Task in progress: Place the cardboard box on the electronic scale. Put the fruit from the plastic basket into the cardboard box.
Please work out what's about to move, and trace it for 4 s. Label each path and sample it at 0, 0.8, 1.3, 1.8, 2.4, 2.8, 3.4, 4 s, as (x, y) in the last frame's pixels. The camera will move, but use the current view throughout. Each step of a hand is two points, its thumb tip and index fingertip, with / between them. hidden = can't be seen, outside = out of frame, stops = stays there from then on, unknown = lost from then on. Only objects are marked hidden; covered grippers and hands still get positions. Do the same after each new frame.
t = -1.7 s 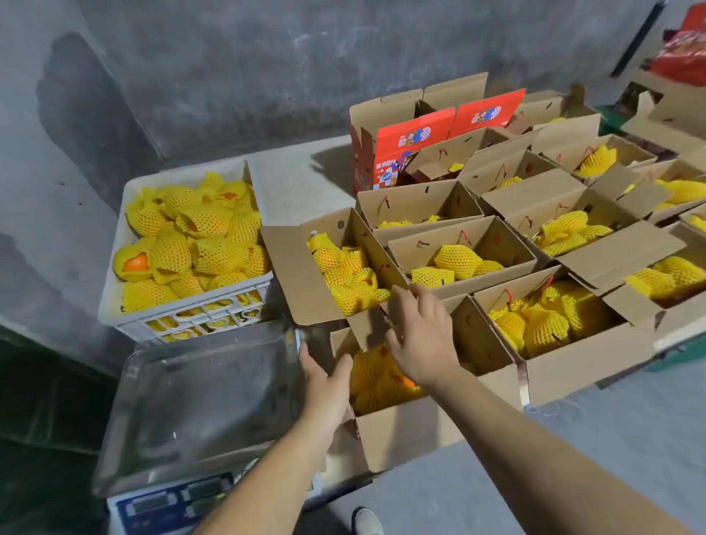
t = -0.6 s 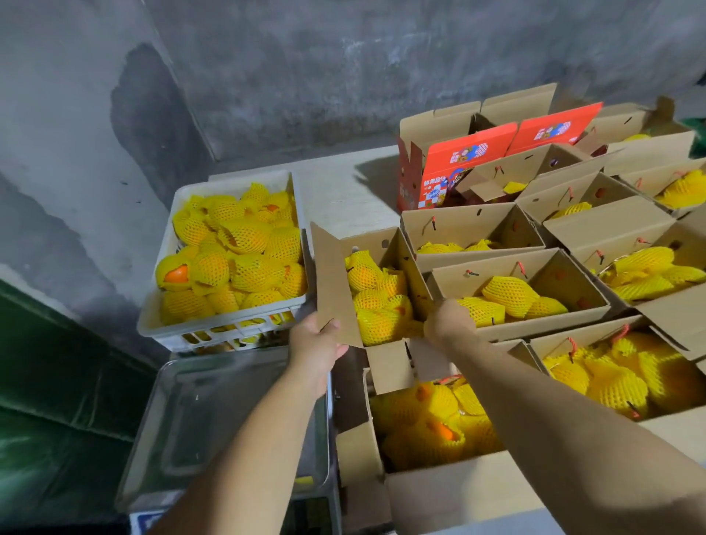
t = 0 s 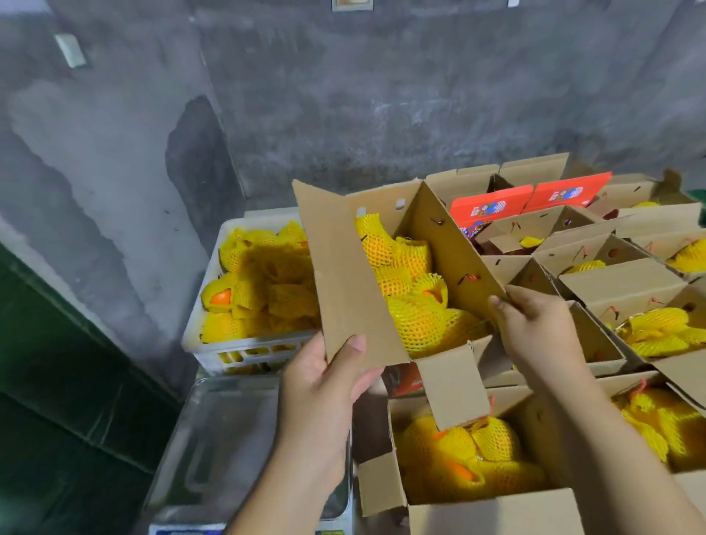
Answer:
open cardboard fruit box: (403, 281) (192, 436) (234, 418) (221, 423) (235, 426) stops
left hand: (362, 336)/(361, 311) (138, 491)/(41, 437) (160, 466)/(120, 421) (138, 474)/(108, 422) (88, 487)/(100, 459) (67, 489)/(83, 466) (148, 401)/(162, 387) (236, 332)/(245, 322)
right hand: (494, 294)/(485, 288) (268, 364)/(257, 378) (313, 391)/(329, 363) (306, 427)/(296, 416) (141, 481)/(143, 450) (131, 492)/(142, 446) (173, 419)/(176, 383) (287, 323)/(309, 294)

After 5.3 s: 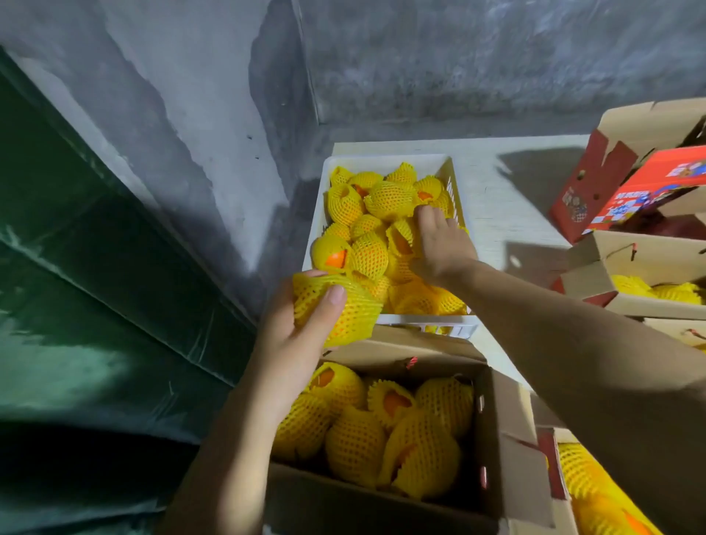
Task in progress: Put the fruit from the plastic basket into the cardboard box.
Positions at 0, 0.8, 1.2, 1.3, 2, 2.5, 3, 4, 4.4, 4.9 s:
fruit in yellow foam net: (336, 308) (367, 387) stops
fruit in yellow foam net: (408, 237) (363, 379) (249, 499) (242, 515) (285, 409) (252, 427) (232, 452) (314, 388) (312, 374) (317, 322)
left hand: (333, 290)/(328, 271) (274, 422)/(291, 384) (223, 473)/(247, 447) (223, 476)/(251, 451) (197, 474)/(220, 447) (212, 461)/(235, 430) (208, 472)/(229, 442) (332, 387)/(327, 342) (308, 389)/(321, 338) (352, 329)/(309, 271)
right hand: (415, 261)/(419, 219) (357, 411)/(378, 337) outside/(267, 415) outside/(253, 432) (277, 424)/(309, 349) (242, 430)/(267, 368) (231, 448)/(248, 390) (368, 325)/(372, 291) (363, 282)/(362, 230) (367, 295)/(373, 248)

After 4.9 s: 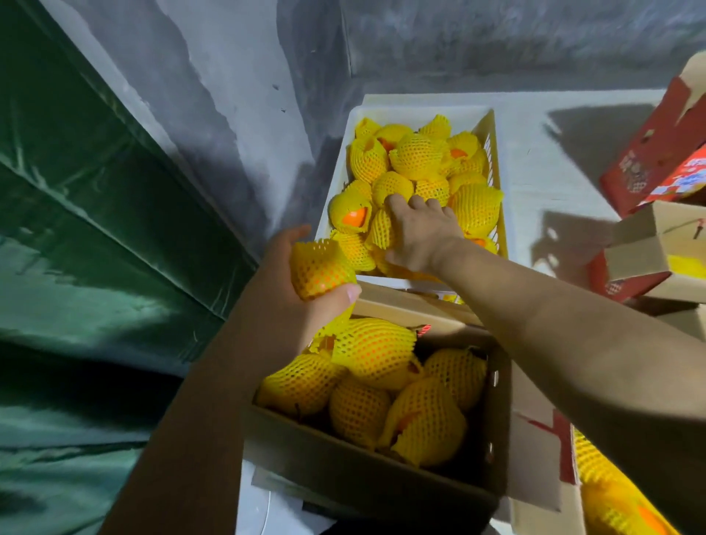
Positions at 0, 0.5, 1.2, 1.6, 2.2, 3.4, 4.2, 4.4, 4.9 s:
fruit in yellow foam net: (322, 278) (334, 276) (369, 226) (436, 208) (446, 211) hidden hidden hidden hidden
orange fruit in yellow foam net: (351, 210) (346, 207) (441, 182) (517, 219) (476, 199) (401, 240) (353, 390) stops
left hand: (358, 288)/(317, 223) (375, 285)/(313, 222) (403, 230)/(356, 185) (458, 229)/(436, 182) (464, 234)/(454, 188) (413, 262)/(408, 250) (268, 408)/(287, 366) (246, 427)/(268, 383) (229, 432)/(254, 395)
right hand: (383, 257)/(394, 207) (349, 243)/(342, 182) (433, 164)/(432, 156) (498, 204)/(509, 196) (477, 188)/(469, 188) (392, 290)/(412, 212) (261, 457)/(277, 368) (230, 469)/(255, 377) (218, 481)/(243, 394)

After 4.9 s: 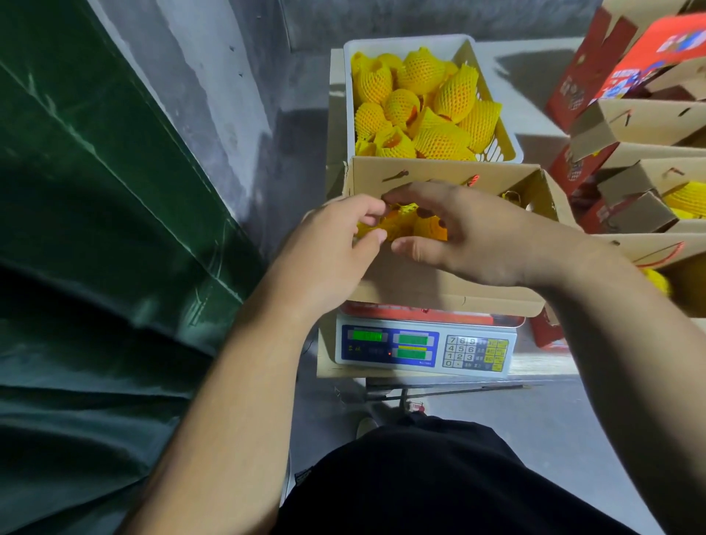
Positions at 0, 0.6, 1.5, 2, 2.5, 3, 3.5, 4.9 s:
fruit in yellow foam net: (457, 94) (457, 94) (453, 108) (435, 125) (376, 204) (376, 204) (376, 204) (372, 184)
left hand: (379, 227)/(387, 204) (428, 180)/(436, 158) (440, 149)/(443, 135) (442, 107)/(422, 80) (357, 180)/(363, 161) (358, 211)/(367, 190) (350, 215)/(364, 201) (398, 193)/(392, 192)
right hand: (395, 242)/(384, 197) (444, 168)/(434, 132) (462, 117)/(460, 79) (437, 94)/(443, 79) (381, 179)/(378, 135) (400, 208)/(396, 171) (409, 206)/(409, 172) (413, 237)/(409, 187)

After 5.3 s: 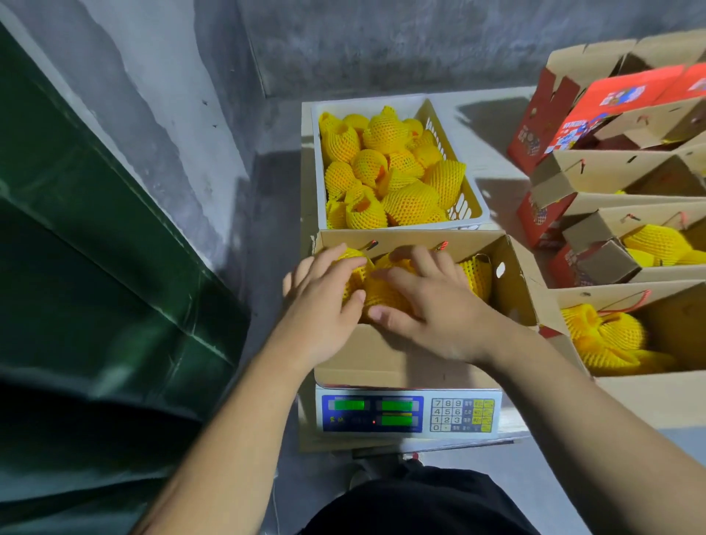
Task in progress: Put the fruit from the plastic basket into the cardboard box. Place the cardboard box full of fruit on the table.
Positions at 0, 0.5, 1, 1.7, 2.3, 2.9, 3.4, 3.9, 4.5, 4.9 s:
open cardboard fruit box: (419, 309) (412, 311) (447, 310) outside outside outside outside outside outside outside
orange fruit in yellow foam net: (388, 296) outside stops
fruit in yellow foam net: (349, 271) outside stops
left hand: (360, 288)/(364, 254) (317, 295)/(333, 262) (331, 289)/(358, 248) outside outside outside outside outside outside outside
right hand: (374, 306)/(375, 273) (512, 286)/(509, 301) (594, 290)/(574, 294) outside outside outside outside outside outside outside

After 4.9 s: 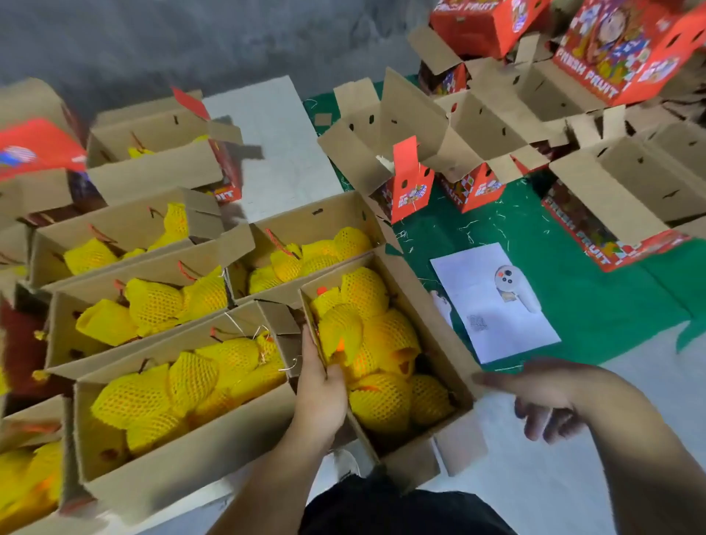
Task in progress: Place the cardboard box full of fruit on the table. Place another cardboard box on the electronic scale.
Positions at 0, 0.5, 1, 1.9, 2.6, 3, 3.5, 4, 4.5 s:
open cardboard fruit box with red cord: (309, 248) (309, 248) (304, 245) (369, 175) (181, 154) outside hidden hidden outside
left hand: (334, 353)/(311, 315) (324, 337)/(306, 300) (306, 281)/(286, 262) (288, 215)/(281, 215) outside unknown
right hand: (473, 378)/(519, 409) (412, 332)/(415, 343) (369, 236)/(374, 237) (448, 148)/(444, 133) (308, 80)/(334, 101) outside outside unknown

